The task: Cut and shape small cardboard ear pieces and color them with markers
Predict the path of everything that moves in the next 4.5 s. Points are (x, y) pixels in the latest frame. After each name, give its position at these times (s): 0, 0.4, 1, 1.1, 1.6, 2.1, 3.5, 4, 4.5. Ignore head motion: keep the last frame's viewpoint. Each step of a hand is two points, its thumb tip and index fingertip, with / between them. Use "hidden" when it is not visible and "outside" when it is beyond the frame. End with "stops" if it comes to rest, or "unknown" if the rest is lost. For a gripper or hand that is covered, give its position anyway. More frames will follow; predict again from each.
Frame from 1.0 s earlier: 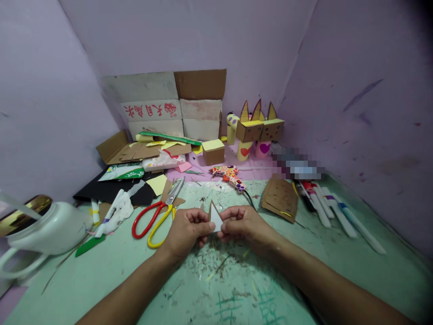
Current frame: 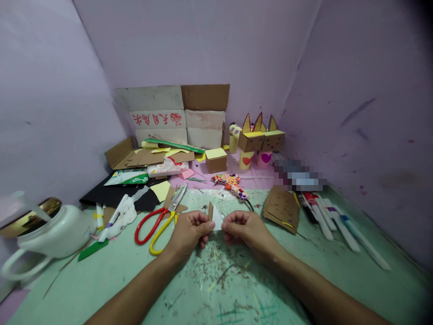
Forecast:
red and yellow handled scissors: (166, 215) (166, 215) (166, 215) (169, 215) (165, 202) hidden hidden (200, 233) (187, 224)
white and brown cardboard triangle: (217, 218) (218, 220) (231, 215) (232, 213) (235, 208) (242, 203) (234, 210) (235, 212) (228, 210)
left hand: (219, 222)/(209, 226) (211, 212)/(201, 203) (185, 215)/(184, 212) (168, 223)/(170, 215) (166, 213)/(162, 199) unknown
right hand: (220, 227)/(225, 226) (223, 225)/(225, 227) (223, 219)/(229, 221) (225, 216)/(229, 220) (229, 209)/(234, 217) (236, 204)/(237, 209) (230, 215)/(229, 217) (230, 214)/(227, 217) (231, 208)/(228, 213)

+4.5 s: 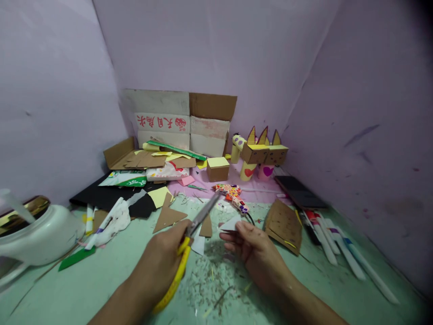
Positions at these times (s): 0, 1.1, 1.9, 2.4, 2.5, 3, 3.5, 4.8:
red and yellow handled scissors: (187, 238) (184, 228) (162, 219) (160, 226) stops
white and brown cardboard triangle: (231, 225) (209, 249) (226, 226) (227, 224) (226, 225) (223, 236) hidden hidden
brown cardboard triangle: (206, 227) (206, 227) (206, 227) (210, 215) (214, 217) (222, 233) (225, 235) (223, 231)
left hand: (186, 236)/(194, 230) (199, 240)/(196, 225) (181, 221)/(178, 218) (204, 217)/(201, 220) (209, 218)/(203, 220) (215, 229)/(212, 230) (224, 228)/(218, 230) (224, 228)/(218, 234)
right hand: (235, 223)/(230, 228) (215, 252)/(209, 241) (228, 232)/(231, 232) (229, 230)/(233, 231) (228, 231)/(231, 233) (222, 237)/(224, 236) (226, 238)/(227, 239) (228, 229)/(231, 236)

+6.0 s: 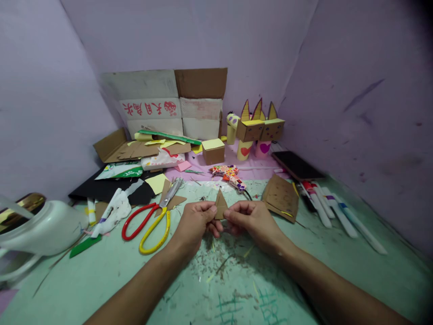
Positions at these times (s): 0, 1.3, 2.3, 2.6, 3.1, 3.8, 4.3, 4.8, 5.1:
right hand: (221, 214)/(227, 219) (221, 214)/(228, 219) (219, 216)/(227, 221) (219, 217)/(227, 222) (222, 214)/(229, 216) (225, 204)/(227, 216) (224, 219)/(228, 217) (226, 220)/(229, 218) (223, 212)/(233, 217)

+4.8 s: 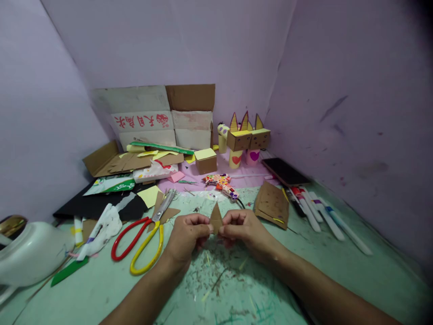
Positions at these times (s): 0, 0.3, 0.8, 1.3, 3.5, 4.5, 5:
red and yellow handled scissors: (151, 225) (151, 225) (151, 225) (151, 225) hidden (202, 237) (201, 238)
white and brown cardboard triangle: hidden (213, 213) (205, 210) (211, 215) (223, 202) (226, 207) (226, 207)
brown cardboard triangle: (216, 219) (220, 214) (224, 201) stops
left hand: (215, 227)/(210, 228) (214, 220)/(212, 227) (206, 214)/(203, 222) (210, 219)/(206, 228) unknown
right hand: (219, 232)/(222, 230) (216, 224)/(226, 228) (222, 211)/(223, 207) (220, 209)/(218, 217) (225, 214)/(228, 216) (225, 218)/(227, 221) (225, 216)/(228, 221)

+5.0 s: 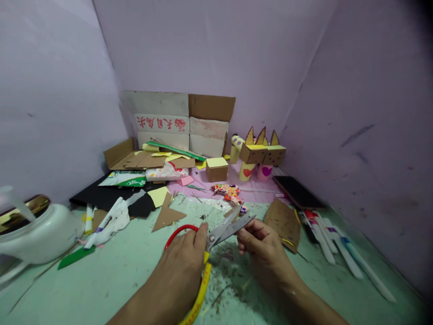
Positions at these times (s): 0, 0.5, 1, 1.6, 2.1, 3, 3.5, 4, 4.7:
red and yellow handled scissors: (206, 246) (203, 248) (158, 222) (160, 219) stops
white and brown cardboard triangle: (237, 219) (240, 220) (227, 226) (196, 236) (179, 220) hidden hidden (200, 236) (209, 240)
brown cardboard triangle: (233, 213) (233, 213) (233, 213) (233, 213) (233, 213) (235, 208) (348, 223) hidden hidden
white rounded cardboard ear piece: hidden hidden (197, 244) (197, 244) (197, 230) (236, 204) (344, 218) (340, 221) (330, 226)
left hand: (188, 258)/(205, 227) (194, 257)/(209, 228) (160, 224)/(158, 219) (196, 226)/(188, 232) (181, 213)/(175, 220) unknown
right hand: (236, 228)/(238, 234) (236, 227)/(239, 232) (228, 232)/(229, 229) (213, 250)/(214, 254) (202, 238)/(206, 235) (240, 214)/(239, 213) (356, 231)/(350, 231) (318, 208)/(313, 206) (212, 243)/(219, 246)

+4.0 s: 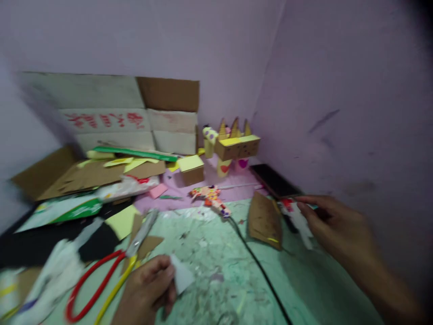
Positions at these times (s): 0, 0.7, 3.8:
white and brown cardboard triangle: (181, 274) (194, 280) (172, 259)
white rounded cardboard ear piece: (320, 217) (324, 242) hidden
left hand: (182, 268)/(173, 272) (159, 269)/(149, 263) (170, 254)/(170, 265)
right hand: (297, 203)/(292, 199) (197, 287)/(206, 280) (290, 189)/(289, 193)

